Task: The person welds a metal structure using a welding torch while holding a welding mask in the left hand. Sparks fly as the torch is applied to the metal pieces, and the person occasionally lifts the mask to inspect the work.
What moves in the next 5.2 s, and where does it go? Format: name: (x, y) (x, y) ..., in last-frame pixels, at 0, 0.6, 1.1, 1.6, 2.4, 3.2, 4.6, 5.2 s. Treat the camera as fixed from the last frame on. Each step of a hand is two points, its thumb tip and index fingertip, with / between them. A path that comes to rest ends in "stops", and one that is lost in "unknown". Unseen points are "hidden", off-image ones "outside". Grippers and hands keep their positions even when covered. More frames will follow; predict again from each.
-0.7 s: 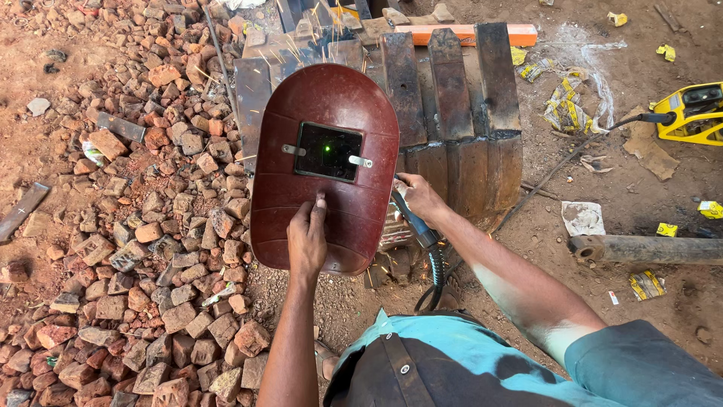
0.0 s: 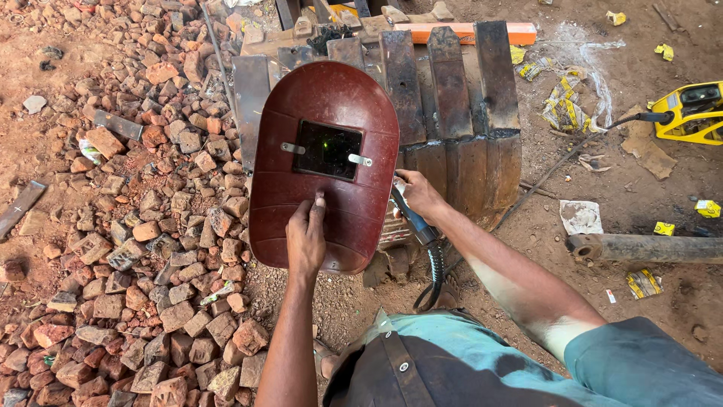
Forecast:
dark red welding mask: (324, 166) (325, 165) (326, 166) (327, 166) (327, 166) (327, 166) (322, 164) (215, 184)
left hand: (319, 198)/(325, 218) (319, 199)/(326, 217) (320, 200)/(326, 216) (320, 199)/(327, 216) (320, 200)/(327, 217) (319, 199)/(327, 215) (316, 202)/(324, 215) (232, 212)/(254, 228)

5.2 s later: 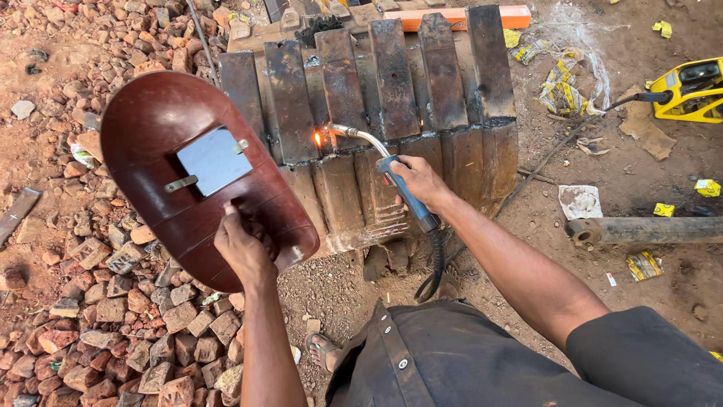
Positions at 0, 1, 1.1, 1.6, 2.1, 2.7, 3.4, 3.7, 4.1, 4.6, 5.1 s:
dark red welding mask: (208, 181) (320, 159) (318, 159) (318, 157) (315, 157) (316, 157) (316, 157) (317, 158) (312, 157) (198, 180) (205, 188)
left hand: (227, 209)/(250, 226) (315, 196)/(322, 208) (313, 195)/(322, 210) (313, 193)/(322, 210) (311, 192)/(321, 211) (311, 192)/(321, 209) (311, 191)/(322, 209) (311, 193)/(321, 209) (304, 194)/(314, 203) (218, 211)/(241, 222) (219, 219)/(247, 226)

